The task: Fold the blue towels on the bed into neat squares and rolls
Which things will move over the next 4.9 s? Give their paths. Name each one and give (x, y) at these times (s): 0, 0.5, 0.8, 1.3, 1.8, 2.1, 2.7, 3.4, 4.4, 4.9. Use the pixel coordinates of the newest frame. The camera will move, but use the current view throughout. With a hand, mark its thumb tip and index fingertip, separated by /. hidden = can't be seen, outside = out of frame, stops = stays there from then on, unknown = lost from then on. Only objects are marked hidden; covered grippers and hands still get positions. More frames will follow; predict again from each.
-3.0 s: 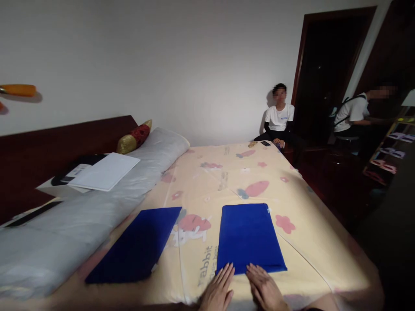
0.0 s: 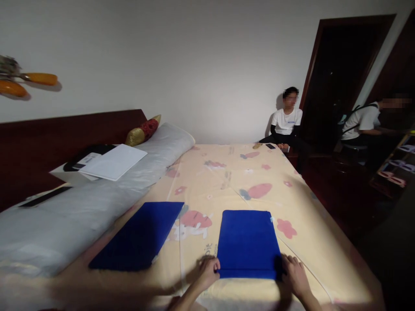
left hand: (214, 277)/(219, 270) (237, 281)/(244, 270) (226, 273)/(231, 266) (241, 275)/(245, 266) (242, 276)/(250, 264) (217, 273)/(229, 261) (228, 269)/(234, 254) (227, 270)/(233, 267) (228, 266)/(235, 256) (224, 265)/(228, 254)
right hand: (287, 276)/(279, 263) (260, 279)/(254, 270) (272, 273)/(269, 267) (255, 275)/(248, 268) (254, 277)/(247, 265) (274, 271)/(272, 260) (269, 267)/(268, 252) (277, 270)/(272, 267) (262, 271)/(259, 257) (274, 266)/(272, 255)

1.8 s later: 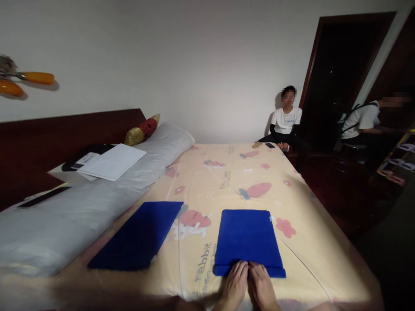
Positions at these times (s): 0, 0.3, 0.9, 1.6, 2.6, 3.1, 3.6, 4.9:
left hand: (241, 276)/(249, 264) (216, 273)/(228, 261) (227, 269)/(233, 254) (226, 270)/(232, 267) (228, 266)/(234, 256) (223, 265)/(227, 253) (230, 264)/(233, 249) (234, 267)/(238, 254)
right hand: (253, 277)/(246, 265) (273, 271)/(271, 260) (268, 267)/(267, 252) (276, 270)/(271, 266) (262, 271)/(258, 257) (273, 266)/(271, 255) (266, 263)/(264, 251) (266, 265)/(259, 256)

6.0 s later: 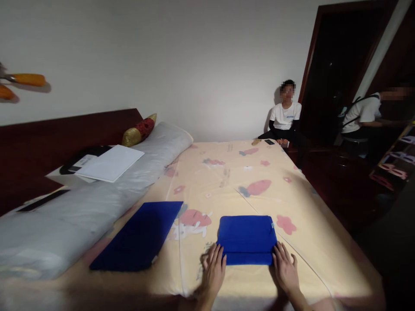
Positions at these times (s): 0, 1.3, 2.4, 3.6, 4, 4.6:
left hand: (222, 257)/(224, 247) (237, 268)/(244, 252) (222, 265)/(233, 253) (235, 261)/(238, 246) (224, 259)/(226, 246) (224, 262)/(229, 251)
right hand: (274, 256)/(274, 246) (253, 266)/(251, 250) (268, 264)/(259, 253) (257, 253)/(256, 243) (266, 257)/(265, 246) (268, 257)/(263, 254)

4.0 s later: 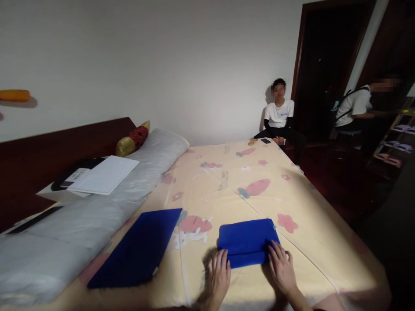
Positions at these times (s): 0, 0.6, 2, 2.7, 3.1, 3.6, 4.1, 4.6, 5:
blue towel: (248, 243) (248, 248) (249, 248) (248, 248) (248, 247) (247, 253) stops
left hand: (227, 264)/(228, 251) (227, 267)/(232, 255) (230, 265)/(234, 251) (227, 262)/(229, 253) (228, 276)/(239, 257) (235, 266)/(240, 253) (227, 263)/(227, 252) (222, 261)/(222, 250) (231, 272)/(235, 255)
right hand: (270, 258)/(268, 246) (271, 258)/(266, 256) (260, 259)/(257, 248) (265, 259)/(262, 248) (280, 271)/(268, 253) (263, 260)/(256, 252) (270, 255)/(271, 246) (268, 253)/(268, 243) (269, 268)/(263, 253)

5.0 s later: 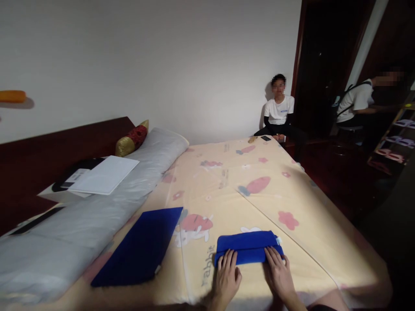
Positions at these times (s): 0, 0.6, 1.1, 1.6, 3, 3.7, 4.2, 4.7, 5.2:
blue towel: (248, 248) (248, 250) (248, 251) (249, 255) (249, 252) (249, 252) (248, 250) (249, 244) (264, 265)
left hand: (232, 269)/(236, 252) (240, 265)/(244, 247) (226, 267)/(231, 244) (222, 260)/(227, 251) (225, 266)/(229, 245) (225, 266)/(230, 245) (226, 259)/(228, 243) (223, 261)/(226, 247) unknown
right hand: (270, 265)/(263, 250) (259, 262)/(253, 247) (272, 262)/(266, 243) (278, 256)/(271, 249) (275, 256)/(270, 237) (273, 257)/(267, 238) (274, 254)/(267, 237) (273, 241)/(267, 233) (262, 261)/(264, 250)

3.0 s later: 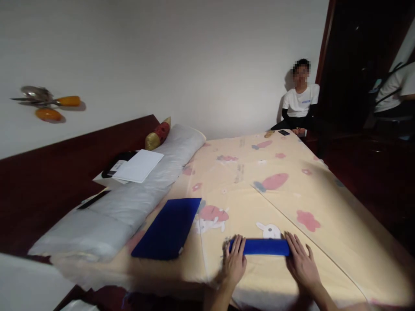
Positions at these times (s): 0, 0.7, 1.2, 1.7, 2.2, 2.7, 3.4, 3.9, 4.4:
blue towel: (265, 247) (265, 247) (263, 247) (264, 247) outside (321, 283) (351, 183) (351, 203) (350, 223)
right hand: (292, 254)/(288, 235) (291, 255)/(284, 235) (291, 252)/(284, 234) (292, 239)/(284, 231) (281, 259)/(283, 248) (324, 257)/(325, 244) (366, 197)/(373, 191) unknown

